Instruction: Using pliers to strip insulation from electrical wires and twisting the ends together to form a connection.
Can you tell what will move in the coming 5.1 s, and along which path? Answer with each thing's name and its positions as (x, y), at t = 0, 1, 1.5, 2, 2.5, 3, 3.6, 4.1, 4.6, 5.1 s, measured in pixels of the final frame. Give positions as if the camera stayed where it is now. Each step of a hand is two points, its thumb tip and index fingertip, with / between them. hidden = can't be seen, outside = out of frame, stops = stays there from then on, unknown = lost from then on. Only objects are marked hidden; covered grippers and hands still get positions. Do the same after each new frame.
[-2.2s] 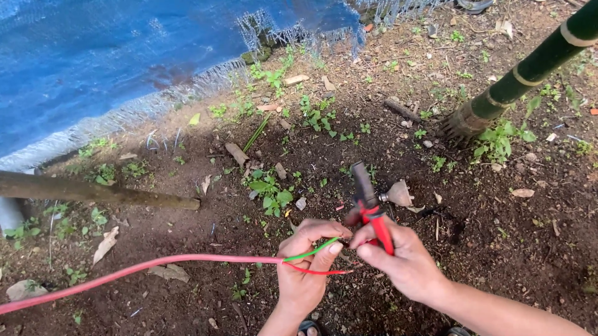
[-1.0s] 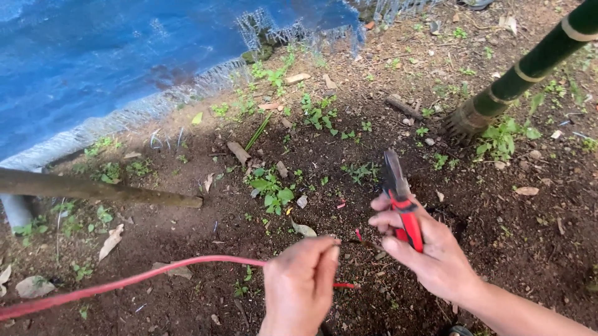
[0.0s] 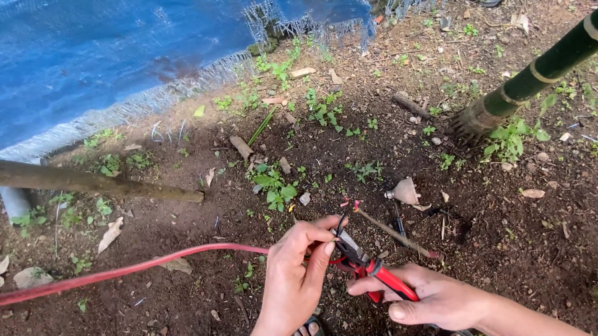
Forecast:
red-handled pliers: (367, 266) (371, 268) (375, 271) (377, 275) (375, 274) (375, 273) (390, 268) (387, 246) stops
long red cable with green and red cores: (173, 256) (170, 261) (167, 266) (164, 268) (160, 270) (159, 270) (162, 276) (165, 272) (169, 270) (168, 268)
short gray-brown wire with red and black ends: (385, 229) (376, 219) (346, 212) (366, 235) (352, 229) (366, 242) (359, 238) hidden hidden hidden
left hand: (328, 242)/(330, 244) (330, 248)/(334, 236) (328, 255)/(336, 240) (335, 262)/(345, 251) (329, 260)/(347, 247) (330, 262)/(343, 247) (323, 251)/(327, 222) (325, 243)/(322, 213) stops
right hand: (394, 309)/(351, 292) (387, 318)/(356, 289) (387, 322)/(354, 284) (399, 327)/(358, 289) (392, 320)/(358, 286) (393, 320)/(373, 309) (411, 300)/(398, 275) (412, 253)/(406, 242) (410, 255)/(407, 242) (407, 251)/(412, 236)

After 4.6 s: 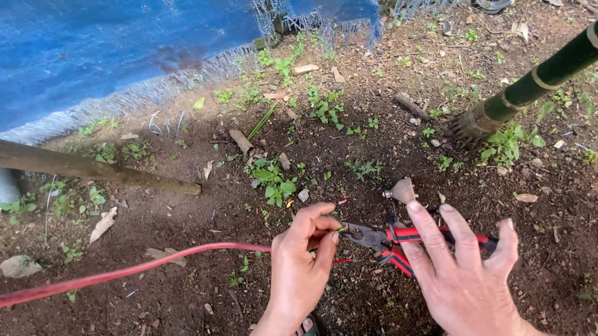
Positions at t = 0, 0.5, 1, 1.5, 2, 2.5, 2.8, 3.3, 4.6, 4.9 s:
red-handled pliers: (392, 243) (393, 241) (390, 241) (384, 244) (366, 263) (364, 264) (366, 265) (367, 267) (362, 263) (363, 263)
long red cable with green and red cores: (173, 257) (172, 255) (176, 252) (177, 251) (176, 254) (174, 242) (175, 237) (173, 238) (176, 244) (177, 243)
left hand: (333, 236)/(333, 208) (331, 237)/(330, 208) (330, 235)/(331, 210) (325, 235)/(328, 211) (318, 230)/(315, 203) (324, 228)/(318, 206) (330, 225)/(331, 209) (329, 227)/(324, 207) (324, 232)/(317, 204) (323, 231)/(319, 205)
right hand: (412, 250)/(410, 237) (410, 246)/(415, 232) (414, 244)/(410, 235) (409, 247)/(407, 232) (389, 308)/(351, 276) (388, 309)/(347, 273) (386, 318)/(345, 279) (402, 321)/(350, 292) (363, 307)/(340, 277) (374, 321)/(344, 294)

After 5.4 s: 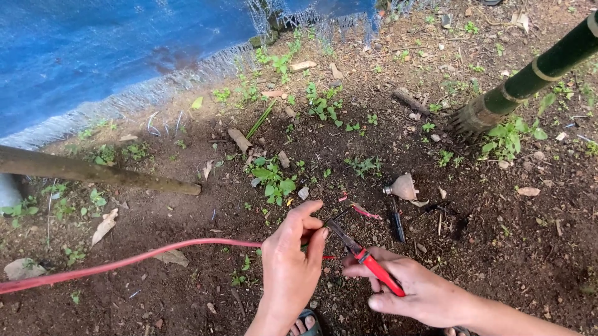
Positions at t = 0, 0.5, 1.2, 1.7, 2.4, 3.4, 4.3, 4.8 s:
red-handled pliers: (364, 258) (364, 259) (410, 254) (430, 227) (427, 224) (427, 224) (427, 224) hidden
long red cable with green and red cores: (173, 246) (173, 248) (180, 247) (226, 240) (225, 253) (207, 246) (153, 277) (153, 277)
short gray-brown wire with red and black ends: (358, 209) (360, 218) (339, 228) (359, 228) (366, 214) (359, 206) (296, 223) (254, 235)
crumpled black tape strip: (446, 211) (446, 211) (446, 211) (446, 211) (441, 207) (417, 196) (360, 228) (370, 246)
left hand: (323, 230)/(319, 204) (322, 232)/(319, 207) (319, 229)/(323, 223) (333, 239)/(337, 238) (327, 237)/(321, 241) (310, 229)/(315, 221) (350, 244)/(343, 230) (362, 253)/(353, 258)
right hand: (373, 300)/(344, 275) (369, 300)/(347, 287) (415, 291)/(386, 278) (447, 249)/(425, 239) (459, 219)/(447, 219) (413, 201)/(407, 199) (363, 230)/(365, 233) (382, 231)/(365, 216)

